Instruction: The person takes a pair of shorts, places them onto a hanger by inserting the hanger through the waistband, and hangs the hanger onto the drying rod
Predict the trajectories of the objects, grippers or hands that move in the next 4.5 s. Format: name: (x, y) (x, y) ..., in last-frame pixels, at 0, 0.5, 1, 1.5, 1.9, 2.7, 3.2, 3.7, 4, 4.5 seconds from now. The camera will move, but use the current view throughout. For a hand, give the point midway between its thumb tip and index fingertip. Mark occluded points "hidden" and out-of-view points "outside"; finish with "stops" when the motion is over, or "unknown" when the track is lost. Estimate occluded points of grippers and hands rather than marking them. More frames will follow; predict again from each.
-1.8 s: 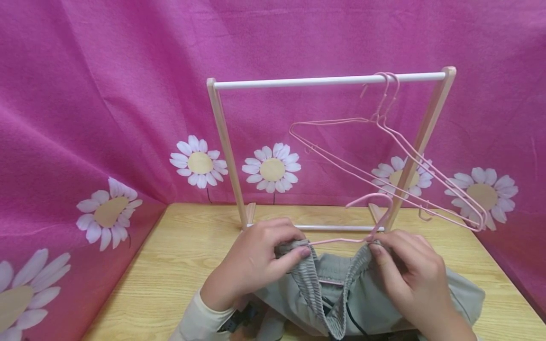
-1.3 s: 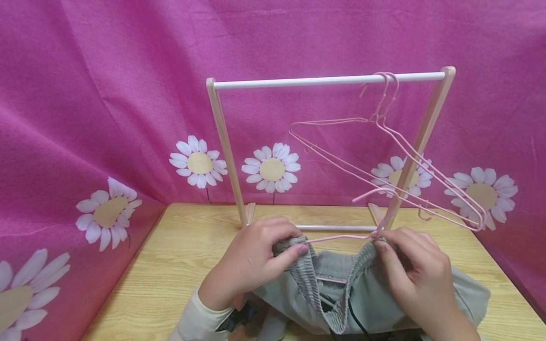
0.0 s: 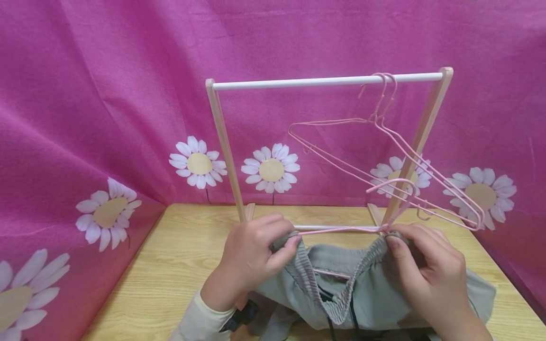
gray drawstring shorts: (363, 309) (358, 309) (351, 307) (346, 303) (342, 299) (337, 293) (332, 288) (331, 286) (328, 280) (329, 281)
pink wire hanger: (383, 228) (376, 222) (365, 211) (355, 204) (348, 199) (338, 193) (327, 185) (324, 183) (313, 173) (316, 175)
left hand: (298, 237) (292, 232) (282, 227) (275, 222) (271, 220) (264, 216) (257, 212) (255, 209) (249, 205) (250, 206)
right hand: (386, 231) (391, 228) (395, 225) (401, 222) (405, 218) (409, 214) (420, 212) (421, 212) (434, 211) (431, 210)

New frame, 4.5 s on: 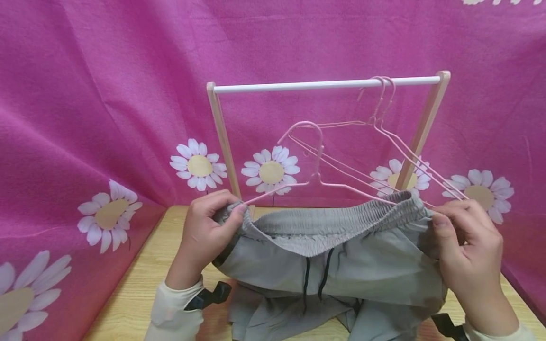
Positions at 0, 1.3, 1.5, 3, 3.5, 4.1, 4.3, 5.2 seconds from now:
gray drawstring shorts: (329, 281) (342, 270) (342, 269) (337, 263) stops
pink wire hanger: (316, 176) (347, 164) (344, 163) (343, 156) (344, 157) (343, 157) (341, 157) (333, 159)
left hand: (251, 208) (243, 192) (244, 193) (238, 189) (238, 191) (241, 189) (242, 189) (238, 185)
right hand: (429, 211) (443, 206) (442, 206) (433, 209) (436, 209) (436, 210) (436, 211) (428, 213)

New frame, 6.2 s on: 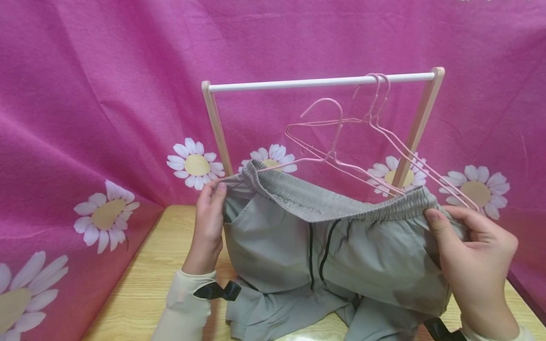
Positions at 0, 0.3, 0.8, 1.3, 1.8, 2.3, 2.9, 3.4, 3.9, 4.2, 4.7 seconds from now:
gray drawstring shorts: (332, 259) (333, 254) (333, 252) (333, 247) (332, 243) (331, 238) (330, 229) (326, 218) (319, 211) (316, 211) (312, 212)
pink wire hanger: (331, 154) (336, 148) (337, 146) (335, 144) (332, 141) (332, 130) (333, 118) (325, 111) (315, 103) (308, 104) (303, 107)
left hand: (231, 182) (233, 182) (241, 184) (248, 185) (256, 189) (269, 192) (279, 197) (289, 198) stops
right hand: (429, 209) (432, 208) (433, 207) (429, 206) (425, 204) (423, 195) (419, 184) (408, 171) (397, 162) (392, 159) (385, 159)

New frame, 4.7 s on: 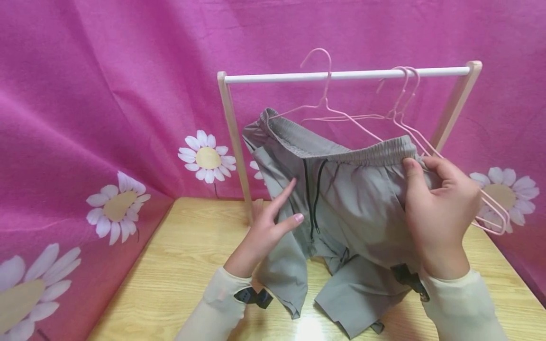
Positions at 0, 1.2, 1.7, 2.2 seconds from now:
pink wire hanger: (323, 101) (322, 117) (325, 117) hidden
left hand: (301, 196) (304, 202) (293, 205) unknown
right hand: (410, 159) (400, 176) (405, 176) unknown

